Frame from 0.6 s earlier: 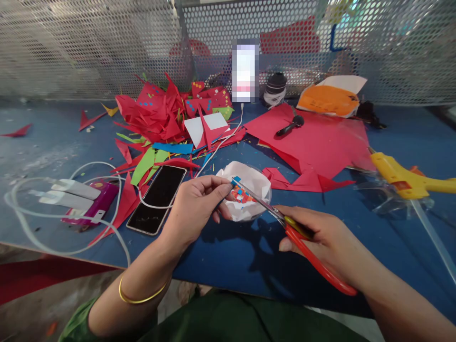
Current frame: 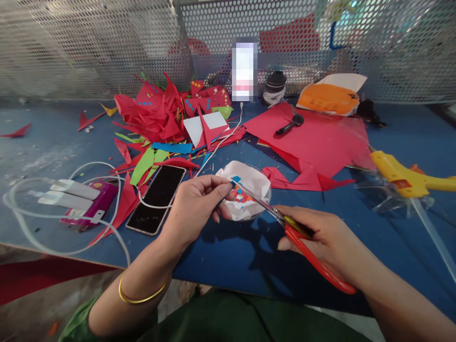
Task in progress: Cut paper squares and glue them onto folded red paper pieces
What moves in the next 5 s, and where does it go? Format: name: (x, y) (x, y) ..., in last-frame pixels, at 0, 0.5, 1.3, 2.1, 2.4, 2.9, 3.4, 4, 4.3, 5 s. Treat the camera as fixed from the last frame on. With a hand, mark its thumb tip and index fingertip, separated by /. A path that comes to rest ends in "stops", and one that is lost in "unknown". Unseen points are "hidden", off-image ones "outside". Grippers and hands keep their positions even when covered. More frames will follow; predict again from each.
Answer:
red and yellow scissors: (289, 225) (290, 226) (292, 225) (287, 226) (286, 225) (290, 225) (289, 226) (294, 212) (292, 211) (289, 210)
right hand: (273, 240)/(264, 213) (274, 239)/(266, 218) (277, 240)/(270, 212) (270, 240)/(265, 221) (271, 240)/(265, 218) (274, 237)/(267, 217) (273, 237)/(266, 219) (277, 224)/(275, 203) (275, 225)/(274, 201) (273, 223)/(271, 199)

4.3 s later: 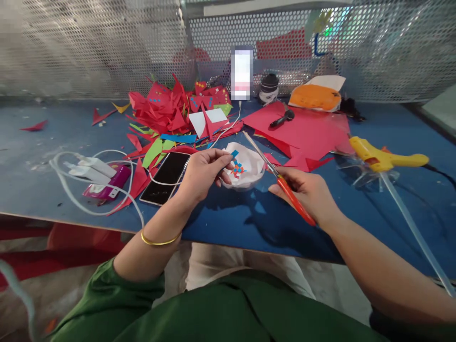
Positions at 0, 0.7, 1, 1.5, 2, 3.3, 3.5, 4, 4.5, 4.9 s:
red and yellow scissors: (280, 179) (278, 179) (273, 181) (273, 179) (277, 181) (276, 193) stops
right hand: (266, 188)/(266, 175) (264, 188)/(264, 174) (261, 188)/(263, 177) (259, 187)/(261, 178) (264, 190)/(264, 177) (263, 205)/(259, 185) (263, 204)/(258, 185) (262, 203)/(254, 186) (261, 202)/(255, 189) (262, 202)/(257, 191)

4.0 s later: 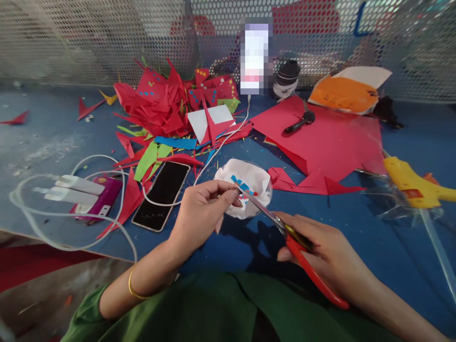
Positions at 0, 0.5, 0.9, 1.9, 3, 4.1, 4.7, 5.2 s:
right hand: (274, 246)/(265, 219) (274, 247)/(266, 224) (275, 246)/(268, 225) (275, 252)/(270, 220) (277, 247)/(268, 222) (275, 252)/(272, 214) (282, 242)/(271, 215) (275, 247)/(269, 223)

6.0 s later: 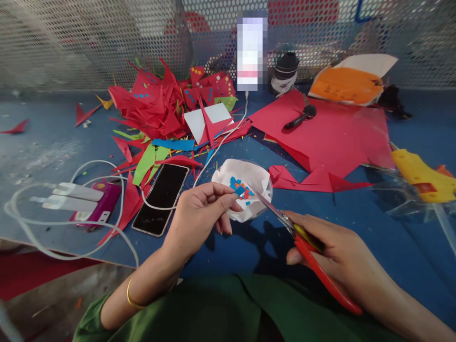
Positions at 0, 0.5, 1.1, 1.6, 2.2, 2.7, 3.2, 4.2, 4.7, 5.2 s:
left hand: (238, 194)/(237, 198) (236, 192)/(236, 195) (237, 192)/(237, 196) (237, 191)/(236, 198) (236, 192)/(235, 198) (235, 191)/(235, 198) (233, 190)/(235, 197) (228, 186)/(235, 195) (234, 191)/(236, 199) (233, 189)/(234, 197)
right hand: (282, 246)/(273, 225) (279, 255)/(273, 216) (286, 245)/(270, 220) (281, 247)/(271, 224) (285, 244)/(271, 227) (282, 246)/(273, 222) (277, 263)/(273, 218) (283, 244)/(272, 234) (281, 246)/(278, 245) (280, 250)/(275, 231)

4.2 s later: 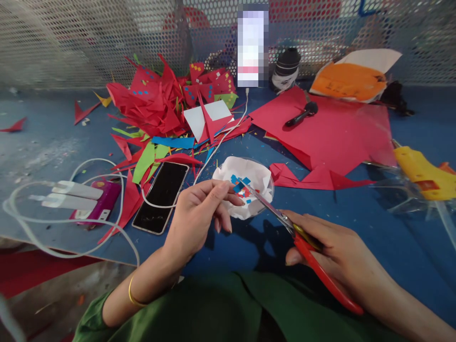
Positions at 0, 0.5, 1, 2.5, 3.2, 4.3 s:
red and yellow scissors: (297, 235) (297, 236) (300, 235) (293, 237) (298, 239) (300, 244)
right hand: (284, 242)/(273, 231) (282, 243)/(279, 243) (281, 247)/(276, 228) (276, 260)/(270, 219) (280, 250)/(274, 239) (278, 259)/(264, 232)

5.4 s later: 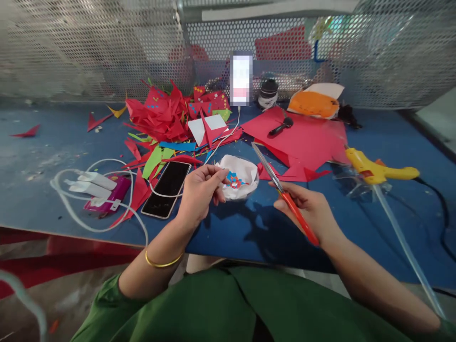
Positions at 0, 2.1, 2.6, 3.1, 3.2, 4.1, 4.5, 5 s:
red and yellow scissors: (284, 193) (200, 108) (252, 129) (287, 143) (293, 145) (295, 155) (295, 155) (302, 159)
left hand: (230, 170)/(224, 178) (195, 108)/(203, 108) unknown
right hand: (270, 202)/(268, 189) (280, 216)/(285, 194) (287, 218)/(283, 206) (295, 216)/(288, 211) (297, 214)/(291, 210) (305, 175)/(311, 169) (314, 167)/(318, 164) unknown

